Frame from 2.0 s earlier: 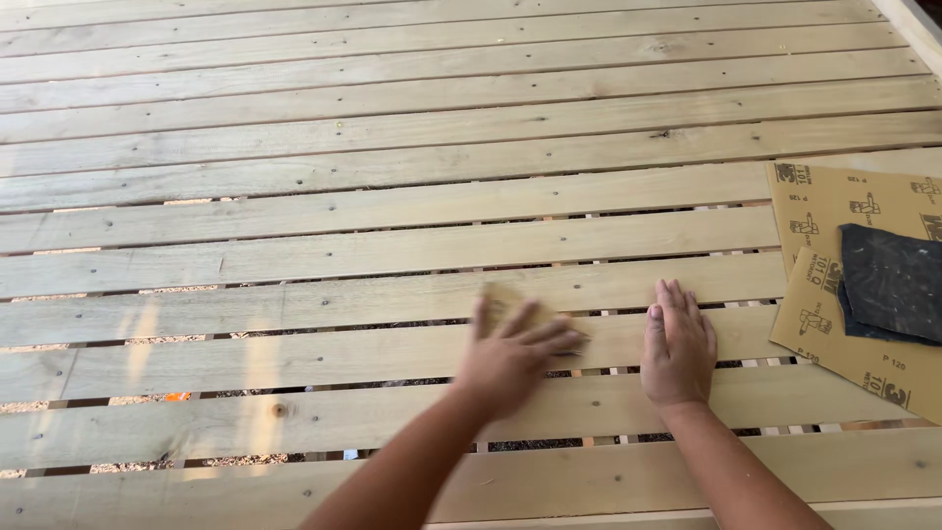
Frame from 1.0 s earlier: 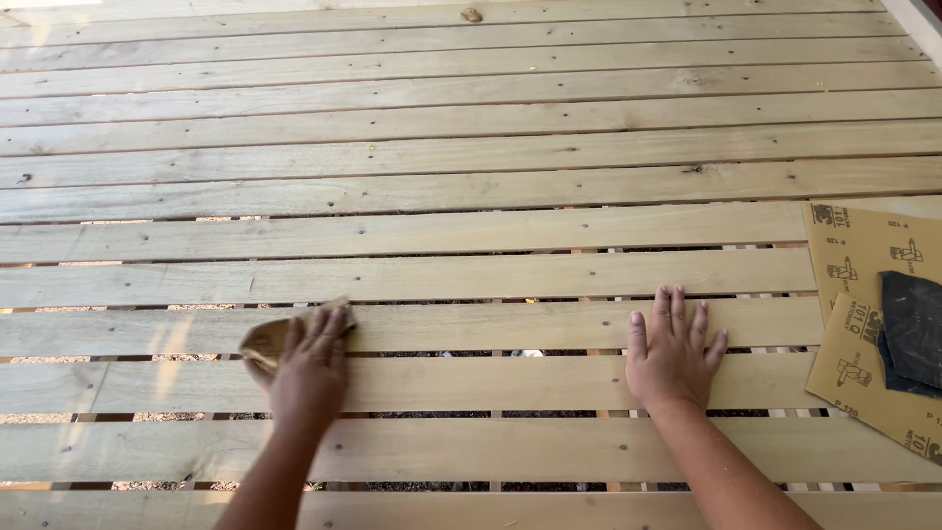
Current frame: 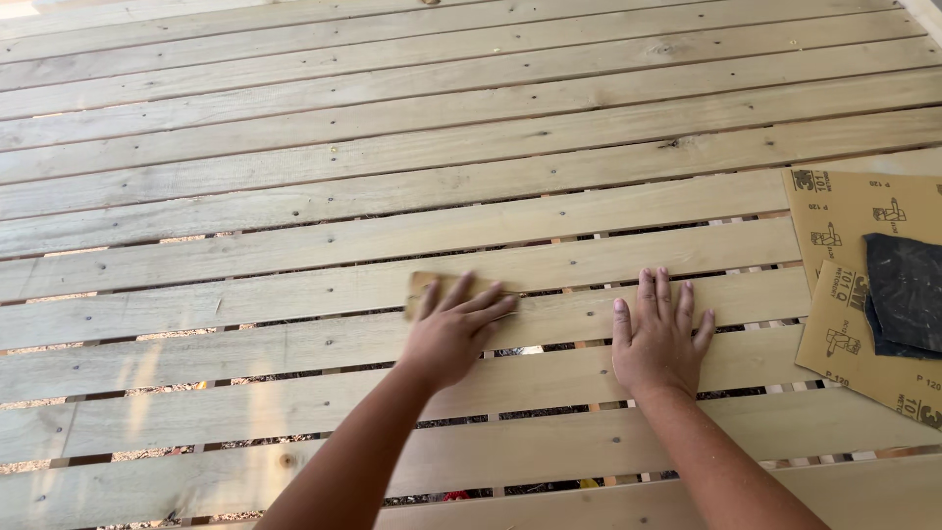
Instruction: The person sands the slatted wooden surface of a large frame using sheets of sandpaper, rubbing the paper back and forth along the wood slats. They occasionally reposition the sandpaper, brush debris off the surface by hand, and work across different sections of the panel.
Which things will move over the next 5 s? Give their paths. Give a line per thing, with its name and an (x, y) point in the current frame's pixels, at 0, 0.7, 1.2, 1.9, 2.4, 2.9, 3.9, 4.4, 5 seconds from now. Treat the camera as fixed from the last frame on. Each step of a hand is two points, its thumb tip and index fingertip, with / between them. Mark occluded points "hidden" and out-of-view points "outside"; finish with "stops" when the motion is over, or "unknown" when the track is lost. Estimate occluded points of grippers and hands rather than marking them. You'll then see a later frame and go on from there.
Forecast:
small folded piece of sandpaper: (456, 299) (511, 273) (520, 263) (498, 274) (338, 298) (463, 282) (329, 293) (408, 253) (544, 227)
left hand: (491, 325)/(507, 299) (527, 311)/(552, 296) (541, 305)/(568, 292) (516, 317)/(542, 299) (355, 338)/(388, 312) (482, 325)/(509, 303) (376, 299)/(379, 272) (438, 267)/(450, 247) (569, 247)/(586, 225)
right hand: (622, 305)/(651, 269) (621, 309)/(652, 273) (620, 310)/(654, 274) (619, 317)/(654, 279) (613, 317)/(647, 281) (613, 319)/(645, 283) (620, 327)/(651, 285) (619, 331)/(652, 288) (617, 334)/(650, 293)

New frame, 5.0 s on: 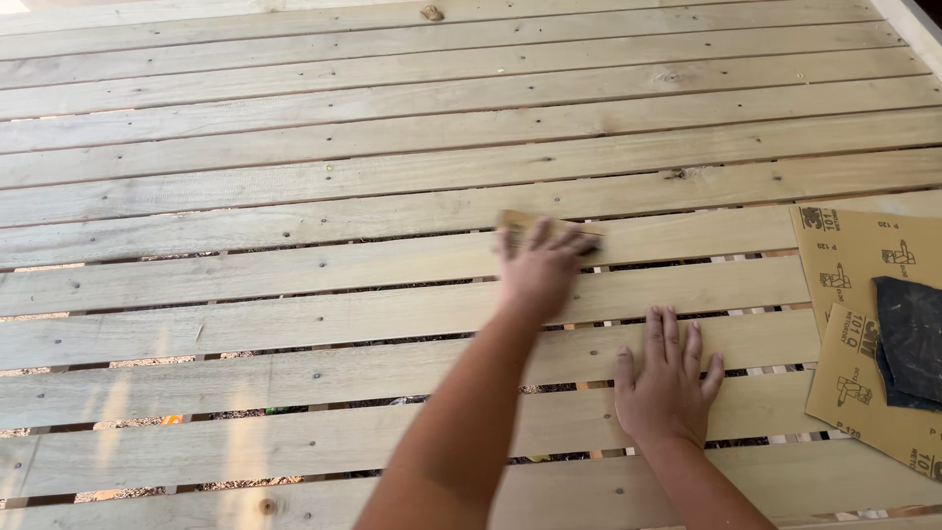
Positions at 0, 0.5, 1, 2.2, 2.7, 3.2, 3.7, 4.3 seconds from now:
small folded piece of sandpaper: (549, 237) (555, 242) (264, 279) (625, 344) (376, 363) (331, 423) (692, 451) (376, 522)
left hand: (576, 259)/(593, 235) (581, 271)/(602, 241) (321, 276)/(327, 248) (646, 393)/(673, 376) (425, 383)/(432, 344) (379, 442)/(392, 398) outside outside
right hand: (625, 350)/(660, 307) (623, 352)/(657, 309) (625, 350)/(660, 305) (740, 388)/(733, 341) (747, 387)/(733, 345) (723, 388)/(716, 342) (750, 368)/(720, 331) (570, 395)/(580, 363)

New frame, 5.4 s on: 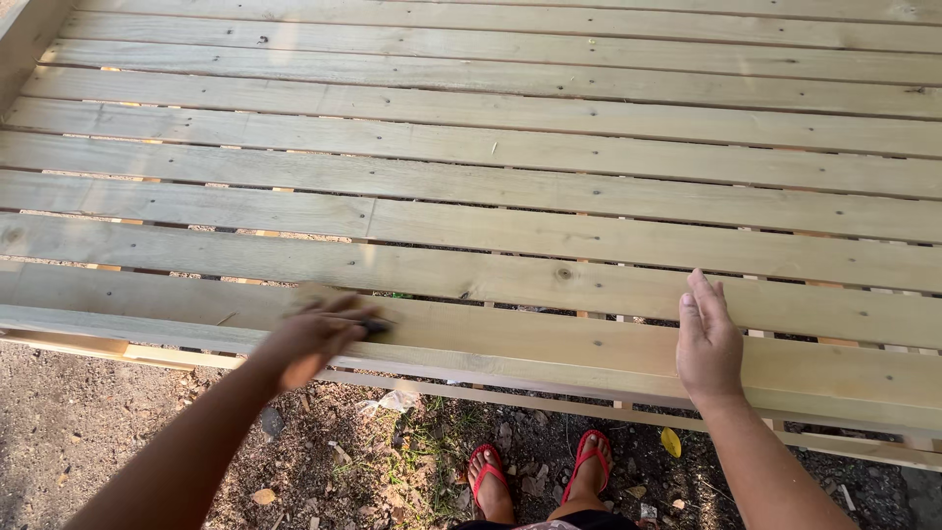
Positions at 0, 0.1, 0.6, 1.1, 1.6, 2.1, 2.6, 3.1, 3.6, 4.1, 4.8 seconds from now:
small folded piece of sandpaper: (339, 314) (271, 311) (485, 320) (516, 314) (510, 227) (510, 212) (543, 306) (327, 275) (537, 292) (331, 269) (549, 278)
left hand: (365, 334)/(377, 328) (305, 320)/(314, 313) (508, 356)/(512, 362) (540, 361)/(541, 367) (472, 200)/(484, 196) (378, 269)/(351, 267) (345, 312)/(321, 336) (357, 307)/(334, 318) (349, 303)/(325, 324) (358, 301)/(334, 320) (362, 294)/(329, 326)
right hand: (687, 299)/(692, 274) (685, 298)/(691, 273) (694, 295)/(702, 273) (693, 299)/(700, 275) (557, 270)/(550, 247) (537, 236)/(540, 227) (588, 331)/(537, 320) (359, 303)/(322, 297) (565, 311)/(522, 301) (348, 300)/(306, 289) (574, 312)/(534, 294)

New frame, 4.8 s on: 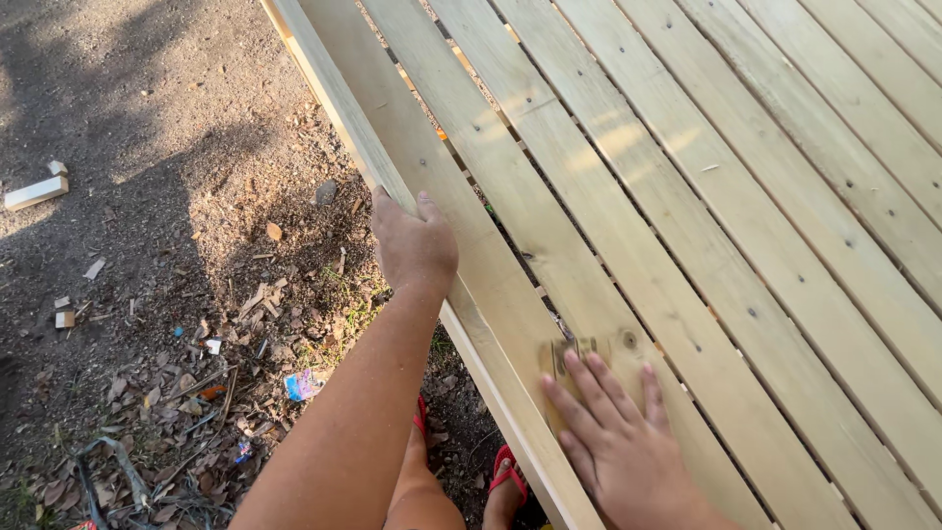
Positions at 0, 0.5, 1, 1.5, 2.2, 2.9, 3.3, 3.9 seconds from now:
small folded piece of sandpaper: (583, 380) (501, 195) (584, 290) (528, 202) (479, 127) (476, 124) (588, 297) (499, 163)
right hand: (566, 435)/(552, 376) (482, 230)/(473, 182) (581, 342)/(556, 298) (529, 248)/(512, 204) (481, 173)/(462, 135) (471, 181)/(454, 140) (587, 368)/(572, 315) (493, 216)/(482, 176)

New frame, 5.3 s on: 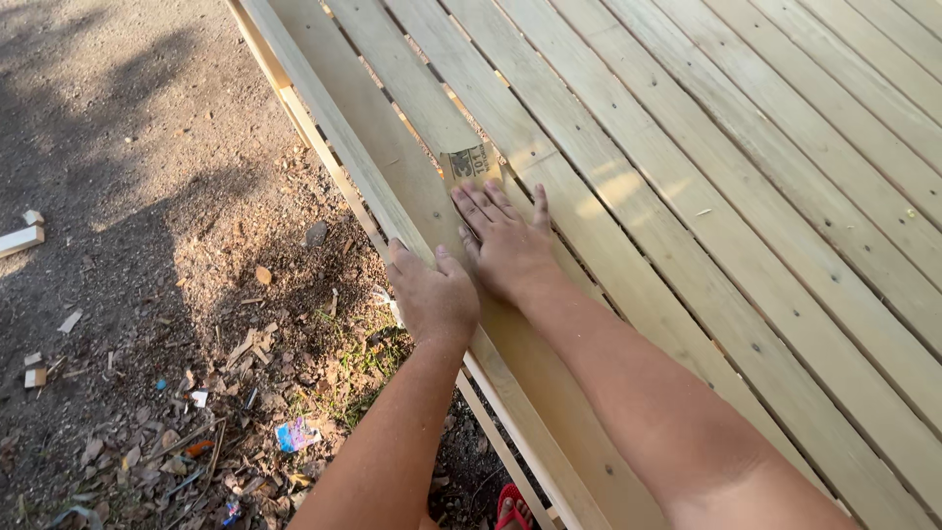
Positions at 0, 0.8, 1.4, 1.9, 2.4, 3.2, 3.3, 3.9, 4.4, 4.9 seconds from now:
small folded piece of sandpaper: (477, 181) (531, 270) (665, 428) (441, 150) (686, 412) (699, 418) (660, 377) (658, 373) (456, 177) (624, 398)
left hand: (440, 248)/(389, 238) (500, 286)/(532, 283) (637, 493)/(677, 495) (427, 190)/(464, 190) (638, 455)/(672, 471) (641, 454)/(675, 474) (611, 407)/(644, 429) (617, 413)/(648, 428) (422, 218)/(461, 235) (570, 432)/(596, 451)
right hand: (467, 230)/(458, 190) (743, 434)/(772, 412) (775, 454)/(783, 427) (730, 485)/(792, 497) (745, 501)/(806, 514) (740, 490)/(802, 504) (741, 490)/(803, 501) (740, 484)/(798, 494) stops

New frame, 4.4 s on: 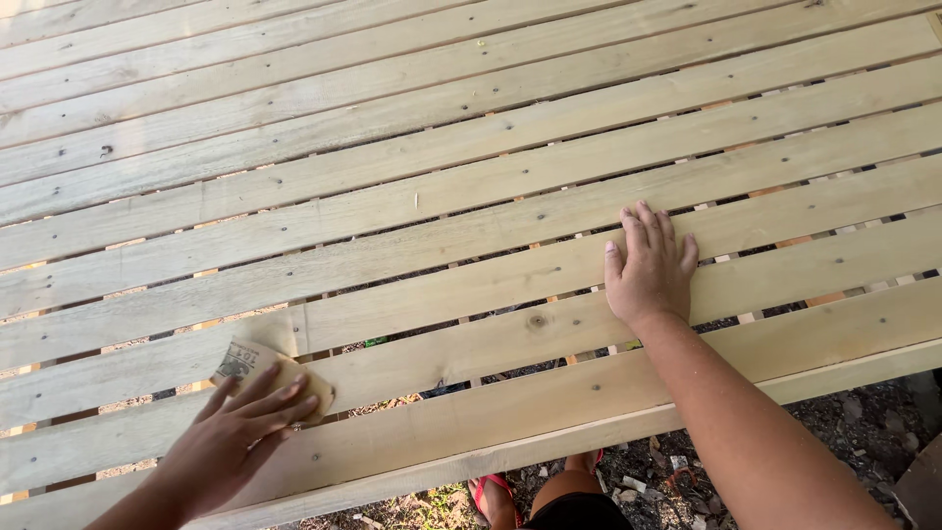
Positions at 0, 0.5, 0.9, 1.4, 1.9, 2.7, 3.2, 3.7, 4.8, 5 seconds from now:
small folded piece of sandpaper: (272, 381) (524, 308) (310, 335) (359, 264) (393, 251) (325, 307) (337, 302) (387, 292) (272, 322) (400, 290)
left hand: (298, 429)/(332, 394) (534, 365)/(556, 347) (338, 376)/(360, 333) (390, 296)/(407, 268) (408, 291)/(429, 273) (377, 298)/(377, 284) (398, 280)/(401, 276) (438, 282)/(446, 269) (334, 301)/(335, 292) (452, 281)/(459, 265)

